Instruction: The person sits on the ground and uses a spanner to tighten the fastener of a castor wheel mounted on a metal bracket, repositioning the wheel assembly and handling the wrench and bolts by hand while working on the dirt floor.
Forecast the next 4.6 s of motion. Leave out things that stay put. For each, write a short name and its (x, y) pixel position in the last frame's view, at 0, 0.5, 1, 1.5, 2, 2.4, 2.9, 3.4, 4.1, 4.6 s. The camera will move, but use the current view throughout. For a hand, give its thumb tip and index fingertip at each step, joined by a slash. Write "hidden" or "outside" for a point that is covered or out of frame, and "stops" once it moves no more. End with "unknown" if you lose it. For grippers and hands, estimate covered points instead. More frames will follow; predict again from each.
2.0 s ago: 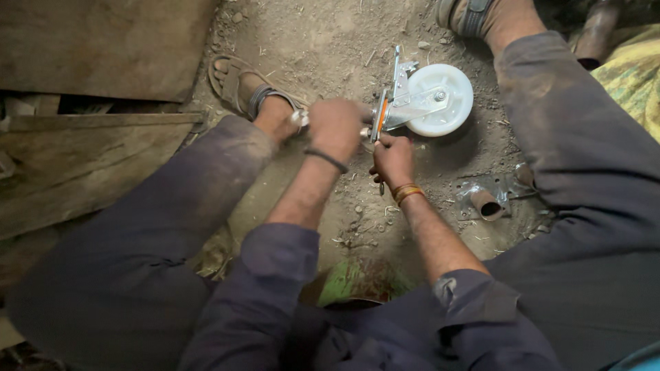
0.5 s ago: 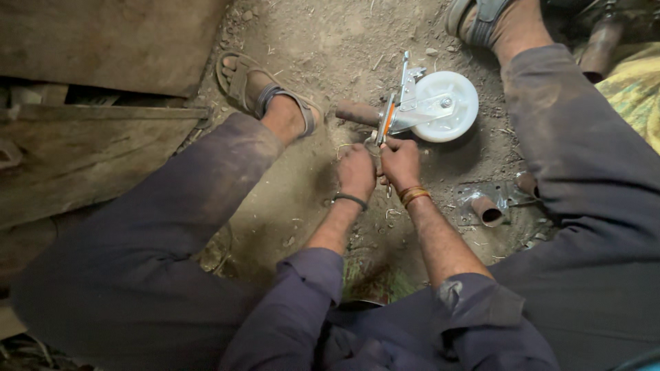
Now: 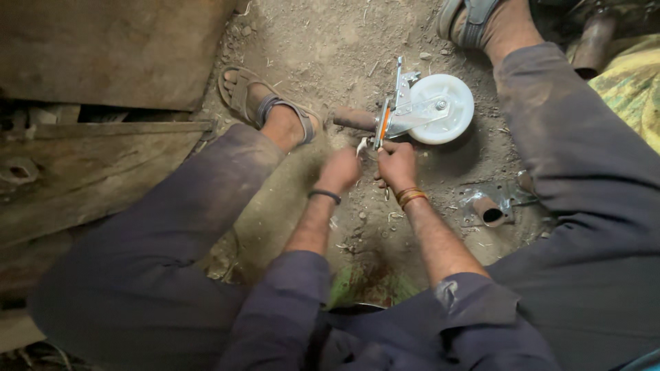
long offset ring spanner: (356, 157) (345, 151) (355, 131) (351, 153) (352, 163) (355, 178) (370, 169) (374, 160) stops
short combination spanner: (384, 173) (381, 170) (382, 173) (384, 172) (388, 174) (392, 175) (398, 168) (395, 161) (392, 163) (412, 153)
left hand: (357, 162)/(354, 163) (360, 142)/(364, 140) (363, 140)/(368, 139) (367, 141)/(372, 138) (363, 157)/(355, 162) (370, 170)/(361, 180) (380, 166)/(377, 168) (385, 161)/(373, 153) (369, 162)/(371, 143) (372, 176)/(372, 174)
right hand: (379, 148)/(375, 148) (379, 148)/(373, 150) (379, 148)/(373, 151) (380, 147)/(374, 149) (382, 148)/(378, 147) (385, 148)/(381, 149) (391, 145)/(389, 142) (393, 150)/(387, 132) (391, 152)/(386, 133) (410, 157)/(421, 157)

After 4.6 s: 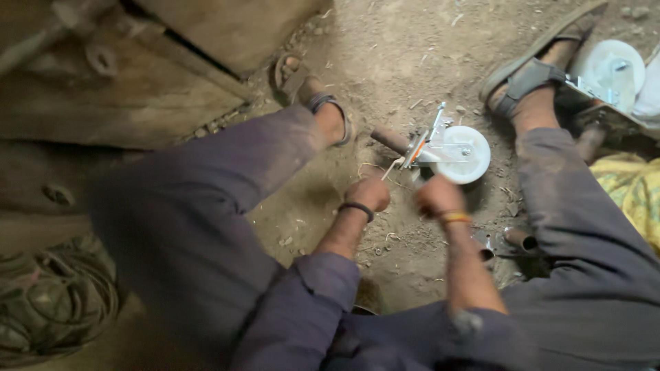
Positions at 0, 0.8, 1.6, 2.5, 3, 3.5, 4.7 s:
short combination spanner: (422, 184) (422, 172) (409, 187) (402, 193) (407, 194) (417, 187) (400, 185)
left hand: (379, 195)/(378, 193) (384, 190)/(380, 184) (385, 193)/(381, 191) (373, 214)/(371, 213) (380, 209)/(378, 180) (399, 178)/(396, 181) (376, 171)/(374, 184)
right hand: (420, 188)/(428, 191) (425, 173)/(435, 170) (402, 192)/(413, 166) (402, 180)/(400, 188) (404, 192)/(398, 196) (418, 183)/(413, 184) (401, 184)/(403, 167)

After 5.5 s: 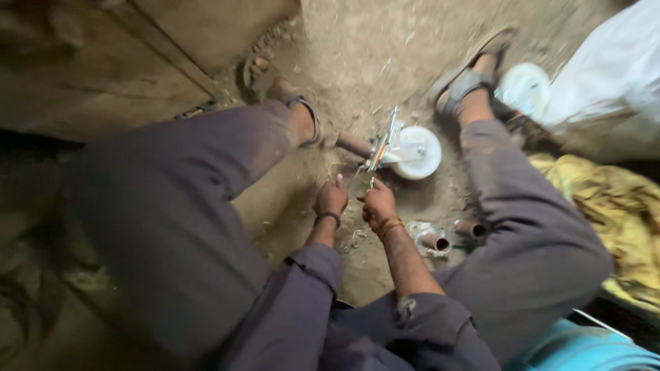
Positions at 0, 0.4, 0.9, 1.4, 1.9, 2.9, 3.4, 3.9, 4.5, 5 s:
long offset ring spanner: (349, 181) (362, 165) (357, 179) (354, 186) (347, 198) (343, 183) (345, 191) (339, 202) (355, 188) (363, 183)
left hand: (342, 170)/(338, 186) (361, 156)/(357, 160) (355, 174)/(352, 177) (358, 171)/(359, 187) (353, 170)/(354, 187) (341, 169)/(338, 186) (354, 188)/(345, 196) (355, 198)/(344, 191) (364, 192)/(356, 182) (370, 196)/(368, 199)
right hand: (368, 191)/(363, 174) (379, 166)/(380, 146) (376, 185)/(372, 170) (375, 194)/(375, 178) (375, 191)/(371, 177) (373, 186)/(372, 173) (366, 182)/(366, 173) (362, 180)/(363, 174) (364, 173)/(361, 166) (370, 157)/(359, 160)

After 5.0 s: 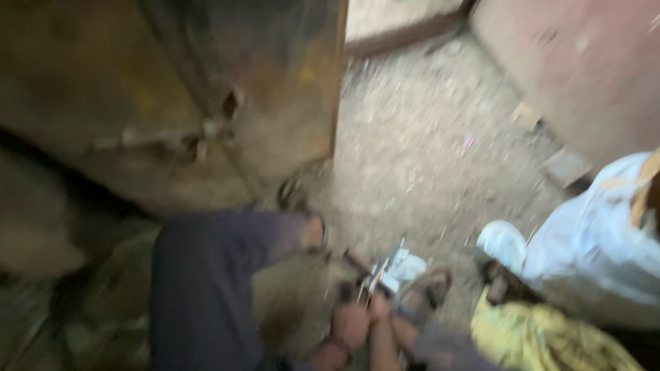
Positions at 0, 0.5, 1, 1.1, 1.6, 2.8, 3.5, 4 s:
long offset ring spanner: (359, 300) (355, 301) (349, 310) (344, 315) (333, 326) (341, 302) (337, 310) (338, 328)
short combination spanner: hidden (370, 296) (362, 305) (362, 306) (359, 310) (357, 303) (355, 302) (356, 314)
left hand: (363, 313)/(361, 317) (364, 313)/(360, 317) (353, 327)/(344, 331) (347, 332)/(338, 335) (325, 354)/(314, 355) (346, 321)/(340, 321) (333, 320)/(327, 324) (339, 348)/(325, 350)
right hand: (368, 274)/(358, 276) (371, 283)/(363, 293) (365, 301)/(359, 293) (365, 303)/(359, 294) (361, 309)/(360, 297) (359, 298)/(360, 287) (358, 298)/(357, 288) (359, 311)/(360, 301)

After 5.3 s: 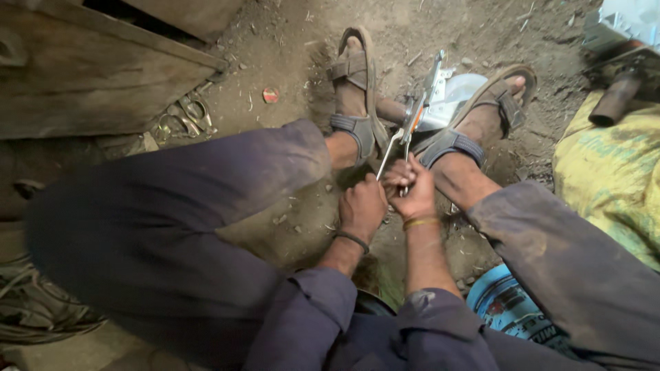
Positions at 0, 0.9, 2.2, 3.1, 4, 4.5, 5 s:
long offset ring spanner: (383, 167) (371, 172) (390, 155) (385, 152) (392, 160) (389, 171) (388, 176)
short combination spanner: (405, 165) (400, 156) (414, 149) (415, 150) (409, 150) (408, 151) (408, 156)
left hand: (378, 184)/(372, 189) (371, 192)/(356, 186) (391, 161)/(387, 172) (375, 149)/(379, 167) (400, 175)/(392, 179) (390, 190)/(385, 200) (385, 200)/(383, 208)
right hand: (410, 151)/(411, 169) (401, 152)/(403, 173) (409, 151)/(407, 169) (408, 149)/(408, 168) (415, 137)/(405, 158) (411, 144)/(409, 164) (411, 152)/(405, 175)

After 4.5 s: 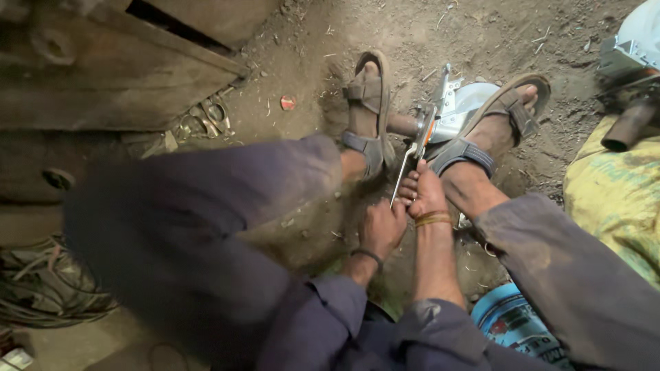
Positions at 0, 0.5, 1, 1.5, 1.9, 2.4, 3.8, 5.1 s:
long offset ring spanner: (398, 183) (397, 188) (408, 176) (411, 167) (410, 173) hidden (383, 153) (388, 151)
short combination spanner: (419, 165) (418, 170) (435, 164) (437, 163) (437, 177) (437, 195) (419, 166) (405, 159)
left hand: (399, 202)/(392, 212) (392, 211)/(390, 219) (415, 177)/(413, 192) (411, 164)/(415, 173) (425, 163)/(428, 166) (388, 109)/(388, 133) (388, 160)/(387, 159) (401, 163)/(390, 165)
right hand: (422, 159)/(418, 178) (421, 166)/(414, 189) (437, 159)/(429, 179) (439, 148)/(432, 173) (443, 137)/(440, 145) (434, 168)/(439, 181) (409, 158)/(405, 175) (399, 157)/(407, 144)

